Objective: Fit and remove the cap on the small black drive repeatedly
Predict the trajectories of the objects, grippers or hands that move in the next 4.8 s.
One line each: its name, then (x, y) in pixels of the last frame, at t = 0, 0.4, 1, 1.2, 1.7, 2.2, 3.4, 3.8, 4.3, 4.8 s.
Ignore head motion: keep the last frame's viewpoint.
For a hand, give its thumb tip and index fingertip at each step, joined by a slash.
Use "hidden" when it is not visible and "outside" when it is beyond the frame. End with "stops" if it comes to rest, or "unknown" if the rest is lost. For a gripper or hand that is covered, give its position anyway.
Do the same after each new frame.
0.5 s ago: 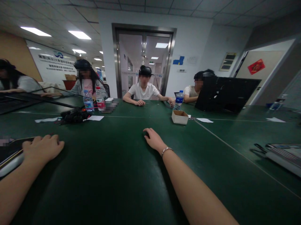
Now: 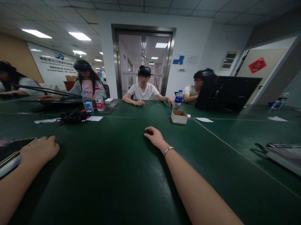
small black drive: (149, 133) (153, 130) (155, 129) (156, 128) (148, 130) (145, 131) (141, 132) stops
small silver cap: (215, 144) (215, 144) (215, 144) (150, 135) (141, 130) (141, 131) (138, 133) (140, 131) stops
left hand: (56, 143)/(55, 145) (59, 141)/(54, 142) (151, 141)/(147, 133) (152, 137)/(150, 135) (140, 130)/(141, 131) (141, 130)/(142, 131) (140, 129)/(138, 132) (139, 128)/(139, 135) stops
right hand: (145, 134)/(145, 130) (152, 126)/(152, 125) (152, 126)/(156, 124) (153, 127)/(157, 125) (145, 131)/(145, 128) (144, 133)/(145, 128) (144, 136)/(144, 130) (145, 132)/(146, 129) stops

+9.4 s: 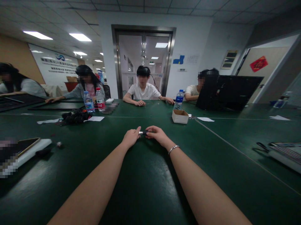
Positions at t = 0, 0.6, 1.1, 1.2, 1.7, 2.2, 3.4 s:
small black drive: (145, 133) (144, 133) (144, 133) (144, 133) (145, 132) (148, 132) (235, 146)
left hand: (140, 127)/(139, 138) (142, 129)/(140, 138) (142, 129)/(140, 138) (142, 129)/(140, 137) (143, 131)/(142, 131) (145, 132)/(144, 130) (66, 145)/(61, 146)
right hand: (146, 135)/(146, 130) (146, 135)/(146, 130) (146, 135)/(146, 130) (146, 135)/(146, 130) (146, 132)/(147, 130) (148, 128)/(148, 133) (236, 134)/(237, 137)

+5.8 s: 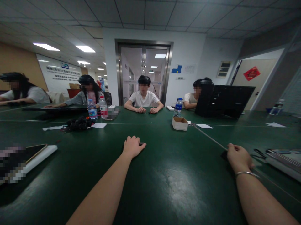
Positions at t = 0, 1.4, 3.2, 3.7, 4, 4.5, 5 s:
small black drive: (140, 144) (141, 140) hidden (151, 138) (151, 137) (149, 137) (153, 137)
left hand: (146, 144)/(140, 146) (141, 131)/(144, 136) (191, 142)/(200, 148) unknown
right hand: (229, 144)/(228, 147) (142, 144)/(144, 143) unknown

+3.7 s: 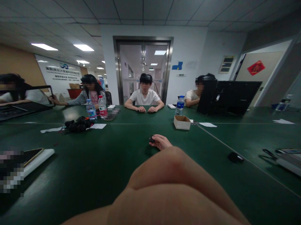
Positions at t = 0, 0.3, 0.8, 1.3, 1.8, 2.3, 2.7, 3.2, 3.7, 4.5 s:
right hand: (152, 137)/(152, 137) (152, 137)/(152, 137) (151, 139)/(152, 138) (153, 136)/(155, 137) (151, 142)/(153, 137) (151, 144)/(149, 138) (153, 140)/(153, 135) stops

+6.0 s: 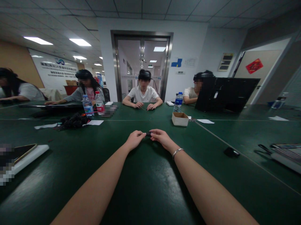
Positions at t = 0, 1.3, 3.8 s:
small black drive: (230, 152) (230, 152) (151, 134)
right hand: (150, 135)/(150, 132) (143, 139)/(142, 136) (145, 138)/(145, 135)

